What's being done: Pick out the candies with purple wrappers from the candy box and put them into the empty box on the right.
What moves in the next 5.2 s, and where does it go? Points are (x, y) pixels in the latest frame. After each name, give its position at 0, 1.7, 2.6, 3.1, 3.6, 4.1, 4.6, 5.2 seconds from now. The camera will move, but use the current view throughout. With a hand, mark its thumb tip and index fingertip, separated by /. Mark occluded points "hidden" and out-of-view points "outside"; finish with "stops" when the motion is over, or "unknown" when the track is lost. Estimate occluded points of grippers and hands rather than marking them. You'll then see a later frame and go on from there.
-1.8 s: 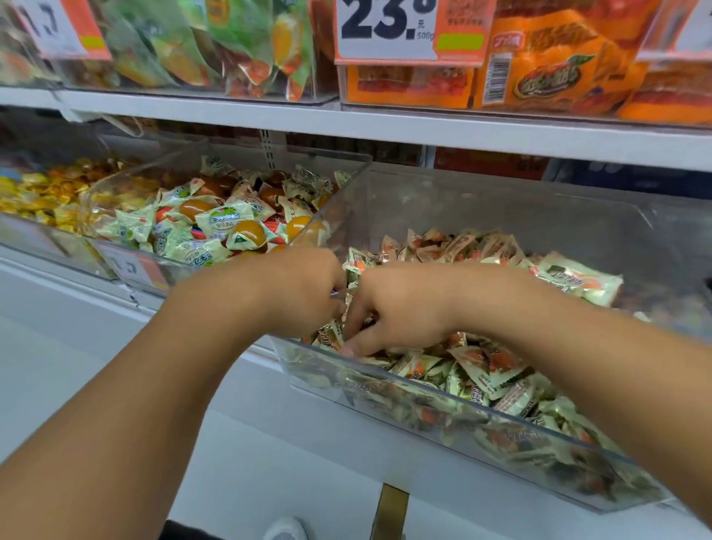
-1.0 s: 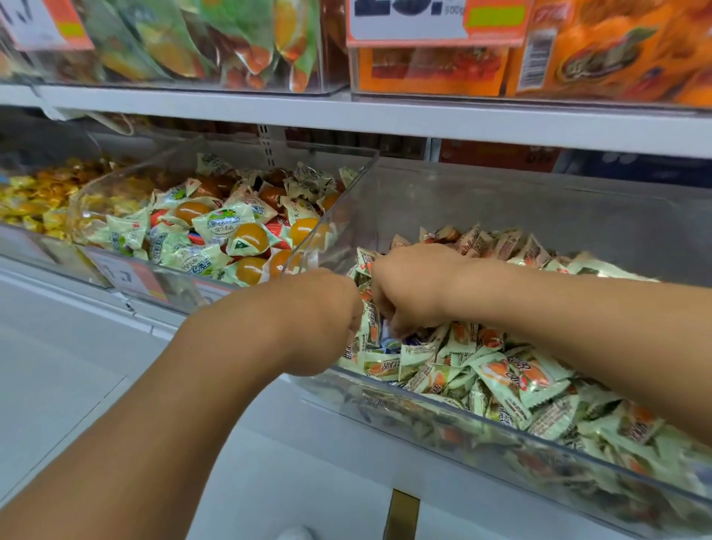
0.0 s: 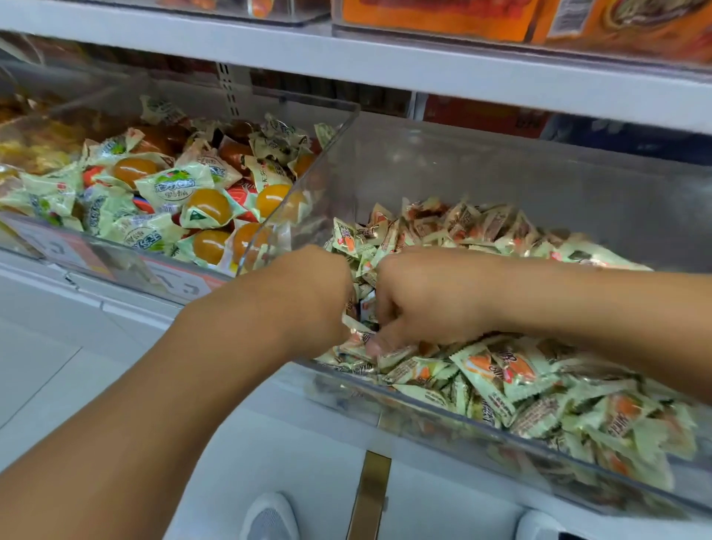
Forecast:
bunch of purple-wrapped candies: hidden (424, 300) (439, 297) (445, 314) (447, 293) (451, 283) (454, 273) (450, 258)
bunch of purple-wrapped candies: hidden hidden (359, 322) (340, 274) (346, 299) (353, 280) (360, 259) (393, 246)
left hand: (355, 330)/(326, 325) (369, 340)/(340, 330) (326, 327)/(334, 328) (367, 280)/(342, 293) (351, 284)/(356, 271) (342, 340)/(334, 326) (405, 278)/(380, 273) (423, 260)/(412, 279)
right hand: (366, 356)/(402, 338) (398, 290)/(395, 302) (387, 326)/(379, 322) (368, 322)/(389, 324) (423, 263)/(479, 249) (369, 363)/(382, 330) (384, 256)/(391, 262) (462, 257)/(504, 266)

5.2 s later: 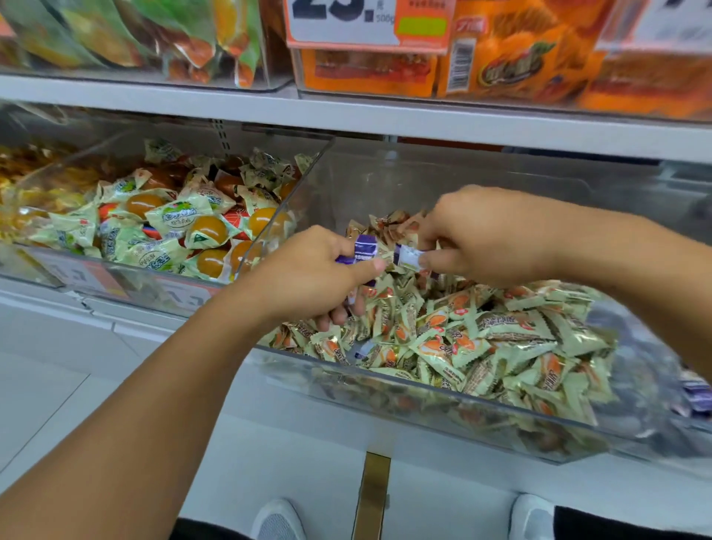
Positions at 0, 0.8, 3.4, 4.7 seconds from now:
bunch of purple-wrapped candies: (408, 257) outside hidden hidden
bunch of purple-wrapped candies: (360, 251) outside hidden hidden
bunch of purple-wrapped candies: hidden hidden (356, 226) (350, 293)
left hand: (385, 259)/(379, 276) outside (333, 204)/(365, 218) (357, 315)/(361, 245)
right hand: (417, 255)/(451, 260) outside (405, 170)/(352, 214) (387, 330)/(368, 302)

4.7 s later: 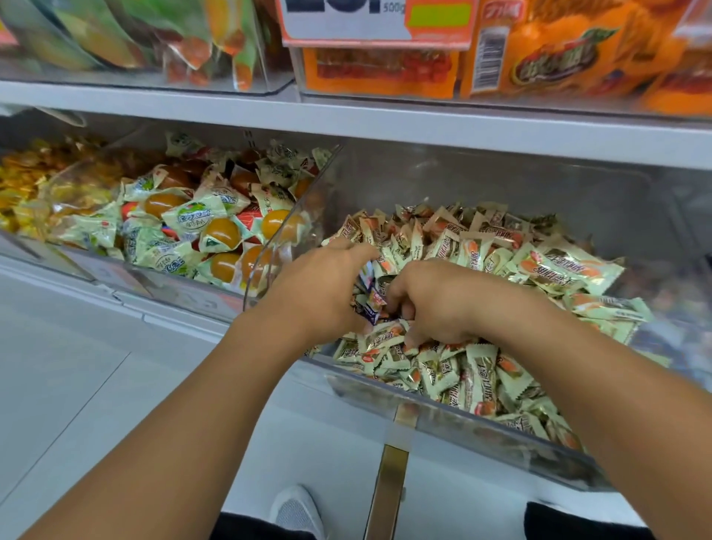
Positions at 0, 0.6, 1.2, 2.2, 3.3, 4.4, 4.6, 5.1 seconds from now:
bunch of purple-wrapped candies: (365, 301) (377, 307) (361, 285) (340, 262) hidden hidden hidden hidden
purple-wrapped candy: hidden (401, 318) (385, 311) (409, 338) hidden hidden hidden hidden
left hand: (371, 324)/(378, 249) (394, 317)/(373, 298) (363, 293)/(349, 294) (344, 257)/(356, 260) outside (335, 266)/(346, 285) (339, 266)/(349, 263) (322, 290)/(351, 276)
right hand: (402, 342)/(385, 309) (410, 321)/(404, 315) (410, 304)/(401, 294) (422, 348)/(405, 324) outside (393, 182)/(370, 268) (402, 169)/(375, 235) (336, 264)/(377, 332)

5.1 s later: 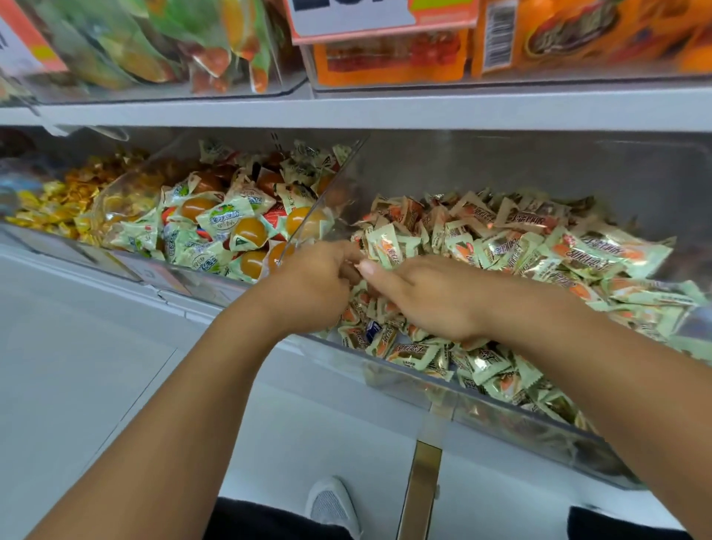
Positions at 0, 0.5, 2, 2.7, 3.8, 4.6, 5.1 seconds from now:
purple-wrapped candy: hidden hidden hidden hidden (370, 250) (352, 243) (348, 260)
left hand: (345, 284)/(373, 269) (404, 349)/(373, 302) (396, 280)/(380, 255) (362, 243)/(357, 238) (396, 324)/(385, 299) (345, 240)/(337, 242) (327, 279)/(325, 270)
right hand: (356, 257)/(400, 323) (388, 255)/(419, 326) (572, 255)/(529, 231) (349, 258)/(366, 256) (396, 233)/(369, 231) (386, 238)/(387, 238) (372, 246)/(384, 237)

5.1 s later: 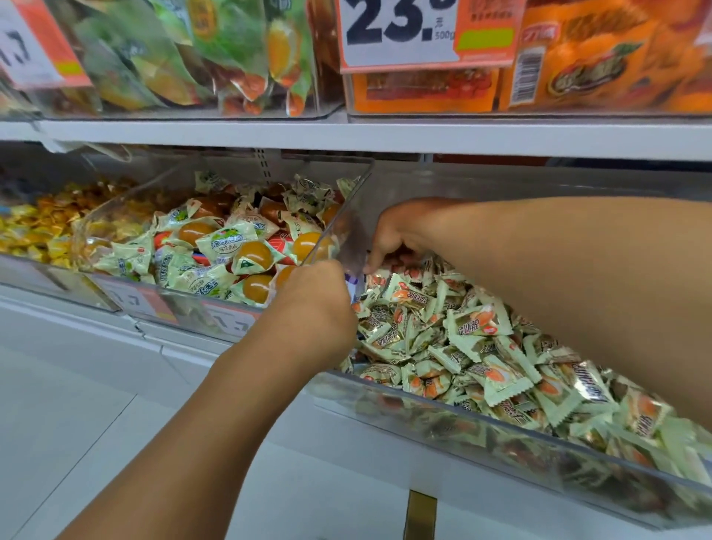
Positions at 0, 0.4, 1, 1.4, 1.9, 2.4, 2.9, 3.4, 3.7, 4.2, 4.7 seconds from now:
purple-wrapped candy: (354, 286) (333, 276) (335, 282) (335, 282) hidden hidden hidden hidden hidden hidden hidden
bunch of purple-wrapped candies: hidden hidden hidden (380, 277) hidden hidden hidden (393, 305) (381, 286) (369, 287) (359, 292)
left hand: (337, 303)/(336, 293) (327, 279)/(335, 281) (333, 283)/(343, 288) (326, 289)/(334, 305) (342, 328)/(337, 354) (341, 319)/(347, 348) (340, 320)/(347, 349) (344, 318)/(351, 344) (348, 314)/(355, 338) (346, 315)/(355, 338) (346, 319)/(347, 346)
right hand: (371, 275)/(384, 266) (345, 331)/(352, 324) (340, 324)/(368, 308) (385, 274)/(376, 271) (395, 275)/(407, 277) (366, 301)/(372, 307) (366, 337)/(379, 316) (390, 324)/(396, 298) (373, 294)/(376, 283) (355, 303)/(357, 310) (356, 313)/(377, 307)

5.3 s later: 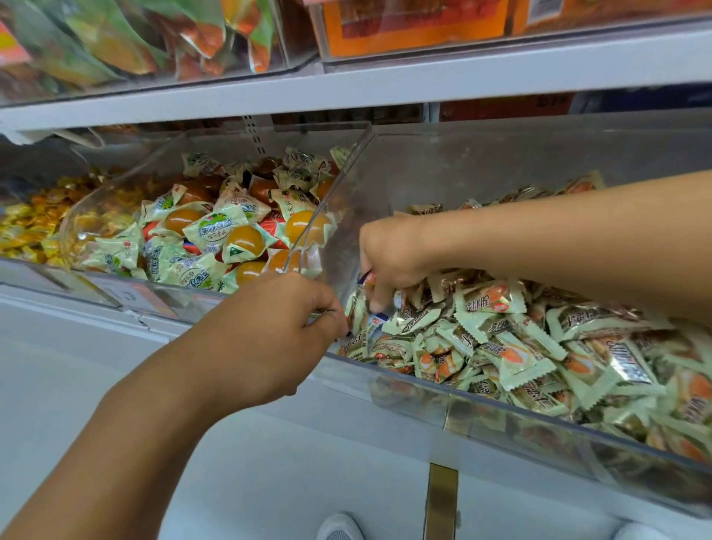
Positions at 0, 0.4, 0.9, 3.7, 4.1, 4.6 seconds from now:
bunch of purple-wrapped candies: (364, 277) (373, 300) (369, 307) hidden hidden hidden
left hand: (343, 306)/(349, 335) (344, 304)/(352, 335) (346, 306)/(354, 338) (338, 321)/(365, 331) (333, 338)/(349, 344) (330, 340)/(343, 346)
right hand: (368, 313)/(392, 289) (371, 329)/(365, 319) (374, 326)/(391, 303) (403, 315)/(359, 329) (409, 336)/(395, 343) (406, 335)/(360, 330)

